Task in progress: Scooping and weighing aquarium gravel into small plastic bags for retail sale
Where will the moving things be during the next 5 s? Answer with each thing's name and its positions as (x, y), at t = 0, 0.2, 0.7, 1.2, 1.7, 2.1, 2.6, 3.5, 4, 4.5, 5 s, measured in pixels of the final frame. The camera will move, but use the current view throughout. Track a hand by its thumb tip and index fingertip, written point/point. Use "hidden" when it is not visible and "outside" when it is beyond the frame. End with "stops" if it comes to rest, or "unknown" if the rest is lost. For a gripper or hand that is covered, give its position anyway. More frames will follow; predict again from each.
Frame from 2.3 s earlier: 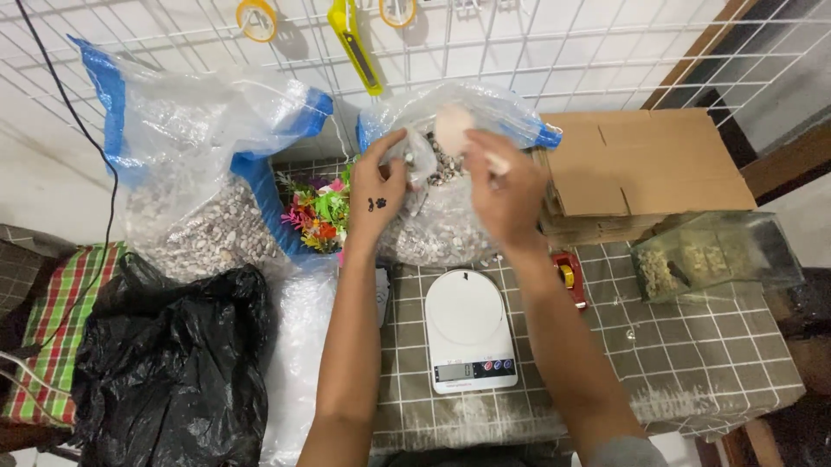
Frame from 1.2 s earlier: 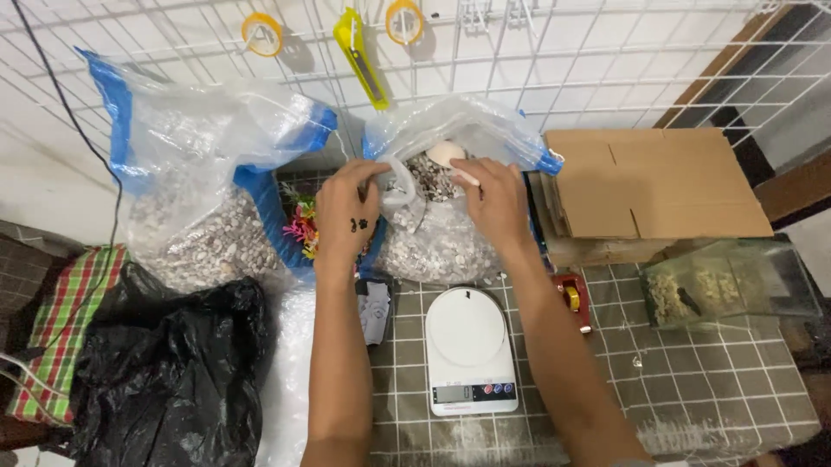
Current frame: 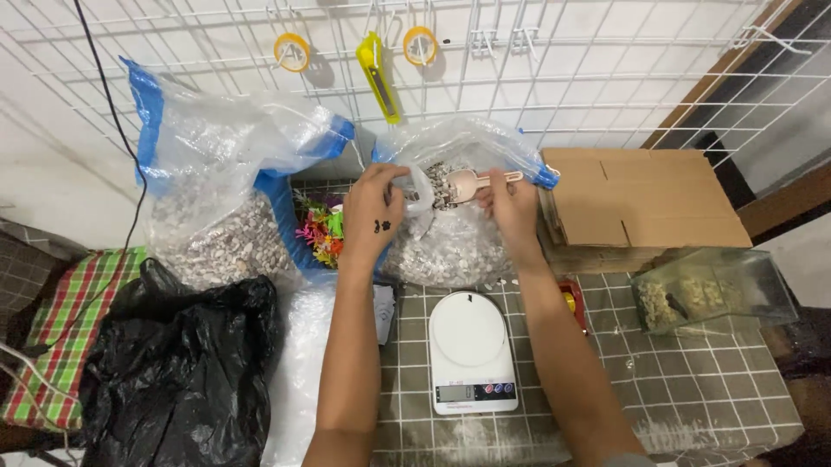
pale pink plastic scoop: (470, 184) (475, 179) (497, 163) (452, 174) (491, 170) (517, 161) (487, 174) (464, 194) (463, 179) (481, 184) (464, 185)
small clear plastic bag of gravel: (415, 197) (414, 195) (428, 191) (426, 188) (414, 187) (414, 188) (418, 187) (408, 186) (402, 182) (401, 187) (417, 181)
left hand: (391, 186)/(408, 171) (390, 186)/(409, 168) (413, 184)/(425, 158) (410, 179)/(423, 151) (395, 183)/(405, 157) (395, 165)/(402, 163) (410, 178)/(413, 163) (381, 180)/(400, 154) (377, 180)/(395, 154) (381, 178)/(396, 154) (406, 183)/(412, 152)
right hand: (495, 170)/(480, 179) (505, 169)/(489, 176) (540, 152)/(519, 157) (457, 193)/(448, 186) (491, 160)/(498, 163) (514, 156)/(519, 160) (480, 173)/(482, 180) (466, 165)/(480, 189) (475, 149)/(482, 169) (493, 156)/(498, 177) (479, 172)/(476, 181)

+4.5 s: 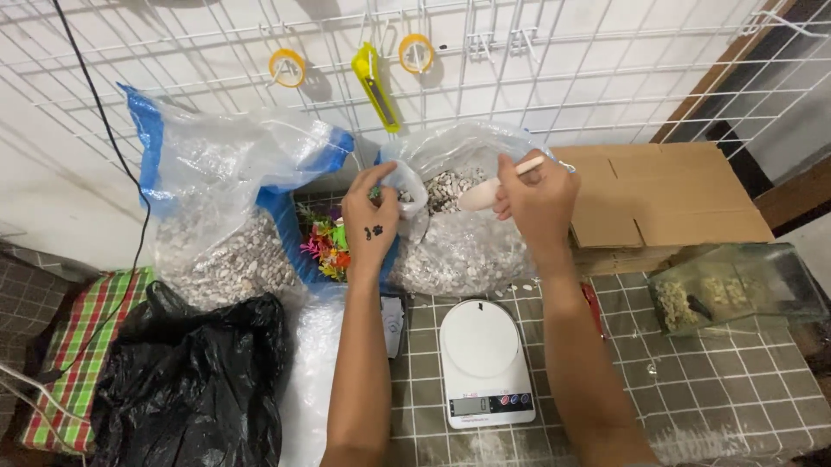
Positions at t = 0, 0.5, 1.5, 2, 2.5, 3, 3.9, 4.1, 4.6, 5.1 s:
pale pink plastic scoop: (488, 191) (471, 191) (474, 176) (492, 171) (474, 181) (479, 181) (484, 170) (471, 187) (493, 165) (463, 197)
small clear plastic bag of gravel: (406, 197) (422, 190) (435, 194) (421, 187) (409, 196) (430, 194) (423, 194) (416, 200) stops
left hand: (385, 189)/(399, 164) (411, 193)/(415, 161) (414, 190)/(427, 156) (404, 176)/(407, 155) (380, 192)/(403, 190) (411, 202)/(431, 171) (405, 199)/(418, 165) (389, 202)/(407, 169) (378, 201)/(399, 173) (374, 197)/(396, 174)
right hand: (499, 161)/(505, 182) (486, 177)/(482, 186) (501, 166)/(492, 173) (506, 158)/(505, 166) (482, 176)/(480, 176) (504, 169)/(490, 177) (491, 168)/(489, 167) (475, 178)/(477, 184) (493, 173)/(492, 165) (474, 202)/(467, 199)

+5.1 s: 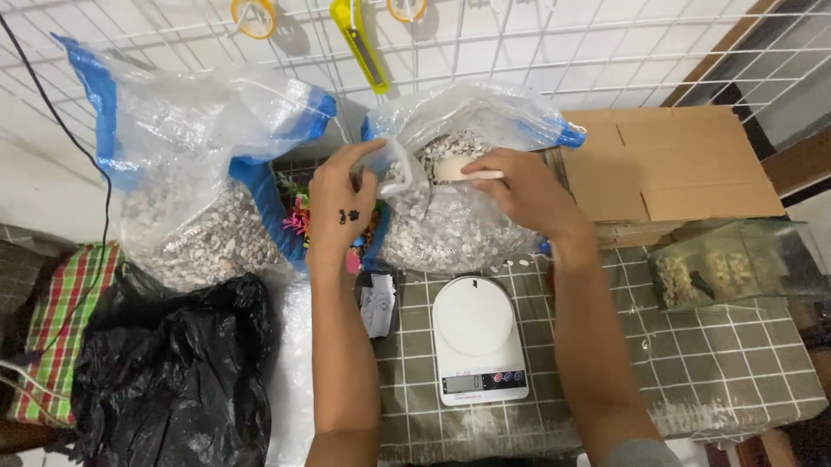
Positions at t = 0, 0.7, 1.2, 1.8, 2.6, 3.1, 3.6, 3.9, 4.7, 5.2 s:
pale pink plastic scoop: (458, 170) (481, 149) (475, 154) (488, 134) (498, 153) (467, 149) (496, 129) (436, 148) (456, 147) (493, 136)
small clear plastic bag of gravel: (403, 180) (407, 180) (421, 171) (431, 161) (413, 170) (415, 165) (415, 160) (413, 159) (408, 170) (407, 166)
left hand: (360, 170)/(384, 144) (367, 173)/(391, 150) (406, 172)/(417, 141) (413, 156)/(418, 127) (387, 166)/(398, 128) (389, 166)/(402, 129) (396, 161)/(411, 126) (401, 160)/(411, 123) (448, 184)/(406, 142) (419, 164)/(414, 170)
right hand: (470, 177)/(463, 173) (484, 143)/(485, 151) (493, 139)/(488, 154) (534, 123)/(516, 129) (519, 133)/(514, 151) (492, 139)/(475, 143) (539, 114)/(518, 121) (446, 167)/(428, 148) (461, 153)/(460, 148) (498, 155)/(501, 146)

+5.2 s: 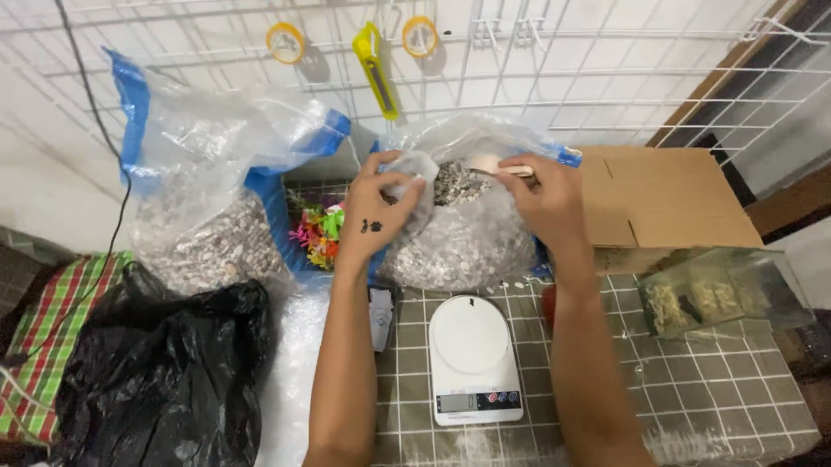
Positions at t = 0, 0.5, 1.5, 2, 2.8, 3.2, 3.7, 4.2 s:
pale pink plastic scoop: (491, 165) (467, 191) stops
small clear plastic bag of gravel: (412, 185) (395, 180) (523, 251) (536, 277) (500, 287) (525, 287) (577, 293) (523, 299)
left hand: (422, 184)/(418, 190) (356, 154)/(360, 172) (478, 260)/(472, 240) (468, 284)/(462, 284) (482, 387)/(452, 298) (452, 343)/(431, 296) (490, 367)/(459, 286) (424, 336)/(410, 305)
right hand: (495, 181)/(499, 172) (478, 197)/(471, 193) (528, 244)/(540, 217) (531, 268)/(542, 248) (494, 275)/(505, 255) (529, 274)/(539, 256) (573, 276)/(594, 255) (520, 284)/(530, 264)

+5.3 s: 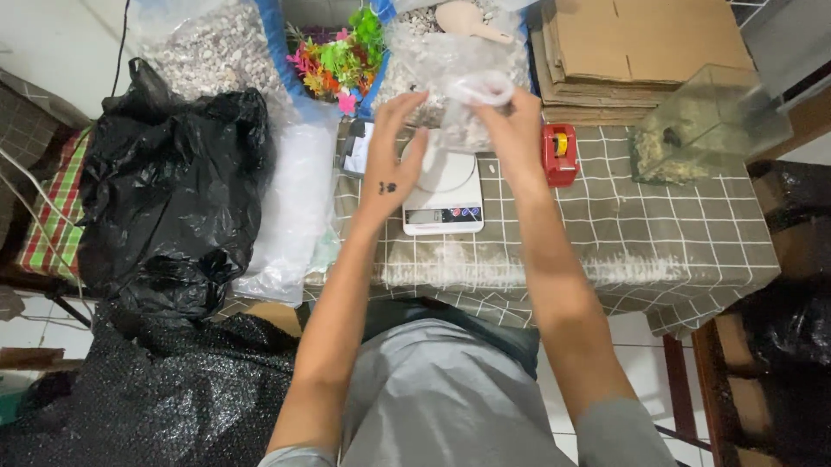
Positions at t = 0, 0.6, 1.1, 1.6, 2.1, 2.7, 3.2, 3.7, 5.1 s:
pale pink plastic scoop: (466, 21) (466, 21) outside (543, 56) (536, 109) (494, 121) (499, 125) (476, 121) (517, 31)
small clear plastic bag of gravel: (465, 114) (436, 129) (436, 129) (436, 133) (446, 135) (443, 148) (451, 143) (447, 140) (444, 138)
left hand: (422, 129)/(427, 94) (363, 110)/(361, 81) (350, 98)/(354, 91) (435, 107)/(438, 93) (452, 94)/(451, 108) (456, 113)/(449, 97) (431, 158)/(424, 136) (440, 164)/(428, 117) (390, 84)/(394, 59)
right hand: (463, 104)/(471, 82) (475, 105)/(486, 50) (519, 10)/(513, 14) (616, 35)/(618, 40) (628, 62)/(609, 80) (514, 105)/(508, 116) (523, 105)/(513, 129) (496, 102)/(484, 116) (538, 31)/(531, 26)

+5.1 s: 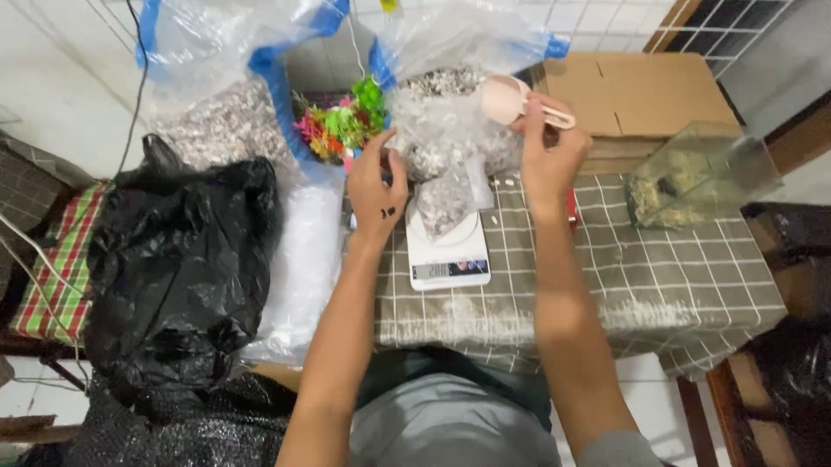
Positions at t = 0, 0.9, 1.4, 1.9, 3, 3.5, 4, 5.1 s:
pale pink plastic scoop: (513, 104) (477, 177) (480, 183) (480, 177) (494, 89) (526, 167) (488, 175) (487, 177)
small clear plastic bag of gravel: (448, 200) (448, 208) (455, 206) (458, 203) (452, 207) (452, 207) (454, 208) (468, 209)
left hand: (394, 152)/(398, 130) (446, 178)/(447, 173) (436, 208)/(437, 187) (447, 196)/(450, 168) (393, 172)/(402, 156) (414, 172)/(426, 165) (456, 225)/(451, 187) (454, 197)/(477, 179)
right hand: (532, 103)/(525, 99) (488, 154)/(483, 172) (494, 156)/(488, 174) (502, 147)/(494, 160) (518, 82)/(515, 78) (571, 127)/(542, 149) (513, 138)/(493, 162) (516, 136)/(493, 158)

